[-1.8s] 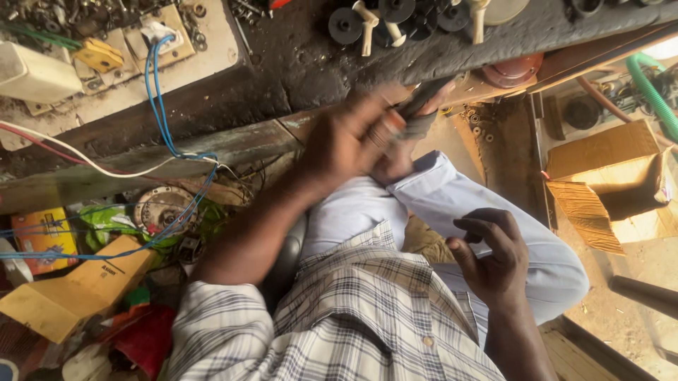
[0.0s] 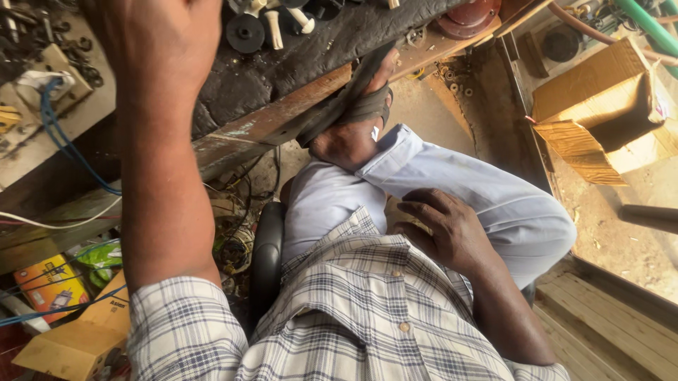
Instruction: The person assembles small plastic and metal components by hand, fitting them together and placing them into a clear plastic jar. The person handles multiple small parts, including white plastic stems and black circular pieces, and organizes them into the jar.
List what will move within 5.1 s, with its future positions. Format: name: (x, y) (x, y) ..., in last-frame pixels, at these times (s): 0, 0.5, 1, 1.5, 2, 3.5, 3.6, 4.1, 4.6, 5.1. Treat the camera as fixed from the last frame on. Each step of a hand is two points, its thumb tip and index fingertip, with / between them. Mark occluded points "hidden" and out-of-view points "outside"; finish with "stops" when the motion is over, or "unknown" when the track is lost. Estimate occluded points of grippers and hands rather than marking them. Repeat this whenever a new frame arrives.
clear plastic jar: hidden hidden hidden (426, 166) (385, 188) (363, 154) stops
black finned circular piece: hidden hidden hidden hidden hidden hidden hidden hidden (487, 73) (467, 30)
right hand: (401, 232)/(400, 207) (409, 231)/(414, 207) (424, 226)/(440, 193) (402, 217)/(501, 163) (378, 250)/(434, 158) (364, 158)/(366, 121) (388, 102)/(390, 85) (369, 11)/(371, 4) (498, 81)/(471, 85) (481, 37)/(480, 38)

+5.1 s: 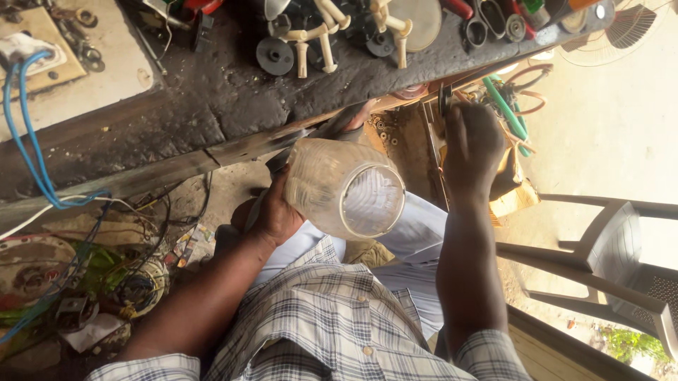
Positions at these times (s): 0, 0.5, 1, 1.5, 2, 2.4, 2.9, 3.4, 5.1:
black finned circular piece: (443, 101) (433, 56) stops
black circular piece: hidden hidden hidden (346, 45) (346, 45) (362, 54) (426, 132) hidden hidden
right hand: (454, 108)/(451, 109) (434, 58)/(441, 45) (394, 60)/(387, 43) (415, 54)/(407, 41) (410, 129)/(410, 115) (377, 58)/(377, 43) (446, 141)/(441, 142) (391, 106)/(398, 93) (335, 3)/outside

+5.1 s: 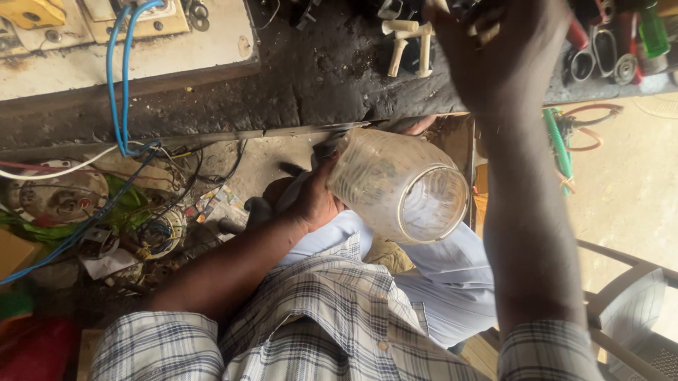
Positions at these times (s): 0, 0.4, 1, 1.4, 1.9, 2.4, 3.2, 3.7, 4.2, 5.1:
clear plastic jar: (399, 185) (398, 190) (403, 195) (400, 190) (383, 205) (395, 216) (367, 194) (385, 202) stops
few white stems and black pieces: hidden hidden hidden hidden (402, 49) (402, 49) (402, 49) (391, 52) (387, 64) (455, 53)
left hand: (343, 132)/(380, 135) (338, 135)/(376, 140) (343, 141)/(379, 148) (341, 136)/(376, 136) (351, 150)/(386, 152) (347, 170)/(377, 173) (319, 157)/(352, 152) (330, 156)/(361, 154) stops

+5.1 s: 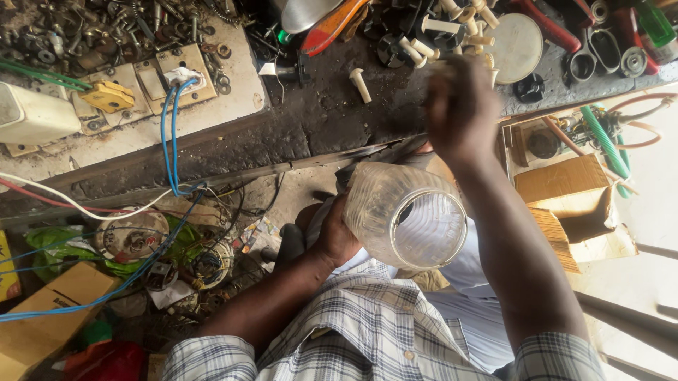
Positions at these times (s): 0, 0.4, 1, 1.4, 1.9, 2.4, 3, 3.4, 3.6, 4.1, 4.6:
clear plastic jar: (405, 215) (406, 215) (408, 216) (412, 219) (415, 223) (418, 225) (418, 225) (419, 222) (419, 222) (417, 218) (416, 213)
few white stems and black pieces: (445, 76) (466, 231) hidden hidden hidden hidden hidden hidden hidden hidden hidden
handful of white plastic stems: (477, 44) (477, 44) (477, 44) (477, 44) (473, 59) (464, 62) (467, 54) (462, 57) (468, 47) (488, 46) (477, 200)
right hand: (440, 66)/(445, 54) (453, 223)/(469, 195) (499, 169)/(521, 156) (438, 77)/outside (436, 75)/outside (423, 73)/(467, 15) (444, 51)/(466, 32) (448, 34)/(475, 26) (463, 11)/(484, 12) outside (525, 178)/(514, 155)

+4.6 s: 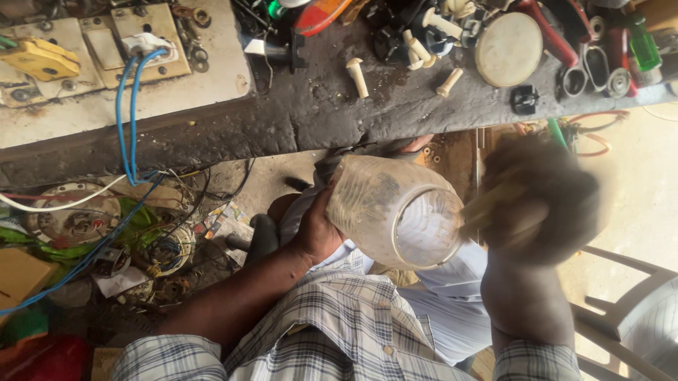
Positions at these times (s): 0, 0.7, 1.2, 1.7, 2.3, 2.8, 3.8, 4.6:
small bunch of white plastic stems: (422, 47) (422, 47) (422, 47) (422, 47) (423, 56) (426, 76) (538, 59) hidden
right hand: (530, 197)/(518, 170) (376, 284)/(406, 249) (472, 128)/(500, 110) (451, 86)/(453, 81) (412, 81)/(439, 71) (422, 80)/(437, 72) (534, 60)/(551, 38) (482, 145)/(494, 114)

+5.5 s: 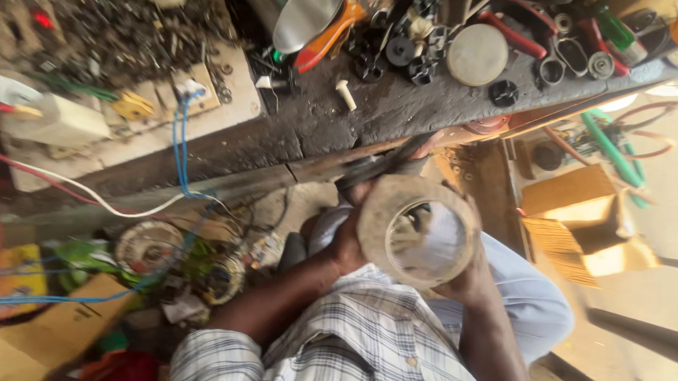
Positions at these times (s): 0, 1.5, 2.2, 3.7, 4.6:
clear plastic jar: (416, 230) (429, 185) (425, 183) (464, 210) (477, 250)
black circular piece: (399, 51) (399, 51) (399, 51) (503, 213) hidden
white plastic stem: (346, 95) (334, 88) hidden hidden hidden
left hand: (372, 190)/(407, 188) (345, 74)/(327, 68) (477, 210)/(470, 178) (476, 228)/(488, 227) (398, 132)/(396, 113)
right hand: (407, 268)/(460, 205) (412, 220)/(496, 167) (410, 226)/(488, 170) (438, 256)/(528, 199) (442, 289)/(529, 249)

